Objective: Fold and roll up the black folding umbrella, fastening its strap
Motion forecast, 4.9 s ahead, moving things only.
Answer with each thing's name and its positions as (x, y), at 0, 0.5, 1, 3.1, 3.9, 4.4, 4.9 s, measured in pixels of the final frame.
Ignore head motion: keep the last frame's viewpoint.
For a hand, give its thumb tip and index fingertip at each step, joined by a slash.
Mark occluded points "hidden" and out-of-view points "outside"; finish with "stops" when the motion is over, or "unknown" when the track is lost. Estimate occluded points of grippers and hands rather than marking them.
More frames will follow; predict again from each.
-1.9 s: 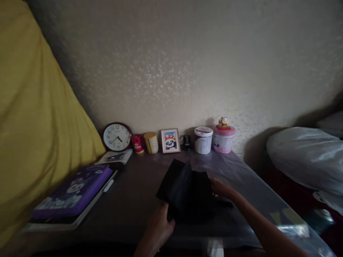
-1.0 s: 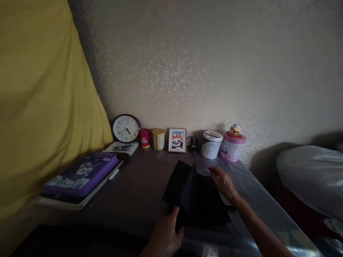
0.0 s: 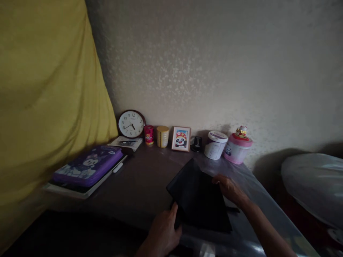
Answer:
right hand: (221, 183)/(212, 184) (202, 171)/(197, 161) (199, 164)/(197, 166) (203, 168)/(200, 170) (213, 179)/(211, 176) (211, 177)/(206, 173) (207, 173)/(203, 171)

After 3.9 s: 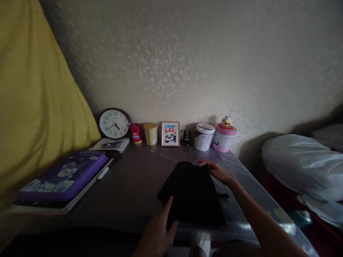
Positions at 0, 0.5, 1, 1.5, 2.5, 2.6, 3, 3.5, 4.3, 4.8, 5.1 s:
right hand: (202, 170)/(200, 167) (200, 169)/(196, 164) (196, 165)/(193, 163) (185, 159)/(187, 162) (180, 164)/(179, 163) (180, 164)/(179, 162) (180, 163)/(180, 164) (179, 166)/(176, 165) (182, 164)/(180, 162) (209, 172)/(203, 166) (205, 172)/(199, 166)

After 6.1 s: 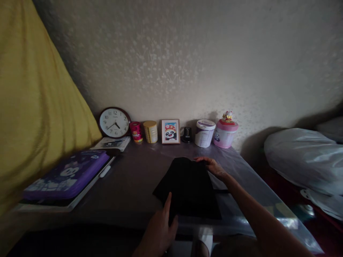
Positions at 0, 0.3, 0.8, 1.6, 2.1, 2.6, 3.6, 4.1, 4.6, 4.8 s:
right hand: (199, 166)/(197, 162) (199, 164)/(196, 162) (191, 158)/(191, 158) (181, 159)/(180, 156) (175, 175)/(173, 171) (175, 174)/(172, 172) (176, 169)/(173, 169) (205, 163)/(206, 166) (198, 168)/(200, 170) (196, 170)/(197, 170)

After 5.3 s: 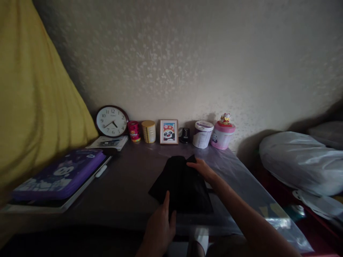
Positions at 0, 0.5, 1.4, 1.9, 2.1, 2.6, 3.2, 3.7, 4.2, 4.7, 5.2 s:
right hand: (186, 164)/(189, 165) (179, 164)/(180, 163) (177, 170)/(172, 164) (177, 167)/(174, 166) (179, 162)/(175, 160) (173, 172)/(171, 171) (196, 161)/(193, 160) (200, 168)/(198, 170) (196, 168)/(193, 166) (202, 191)/(197, 198) (200, 175)/(203, 178)

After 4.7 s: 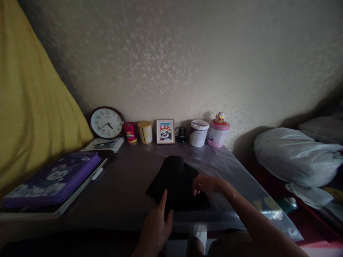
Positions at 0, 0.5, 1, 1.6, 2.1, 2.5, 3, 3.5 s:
right hand: (199, 188)/(194, 195) (197, 173)/(200, 176) (194, 172)/(195, 174) (180, 163)/(182, 164) (170, 165)/(173, 164) (171, 166)/(169, 161) (174, 171)/(170, 169) (172, 170)/(169, 168)

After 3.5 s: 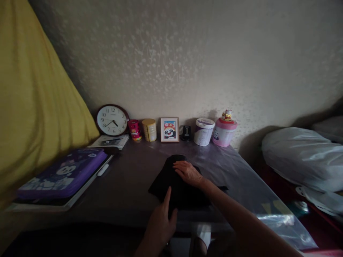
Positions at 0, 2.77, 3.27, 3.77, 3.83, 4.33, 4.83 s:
right hand: (177, 169)/(173, 166) (203, 165)/(203, 170) (198, 169)/(197, 170) (193, 162)/(196, 168) (191, 162)/(194, 167) (179, 163)/(178, 165) (175, 178)/(169, 178)

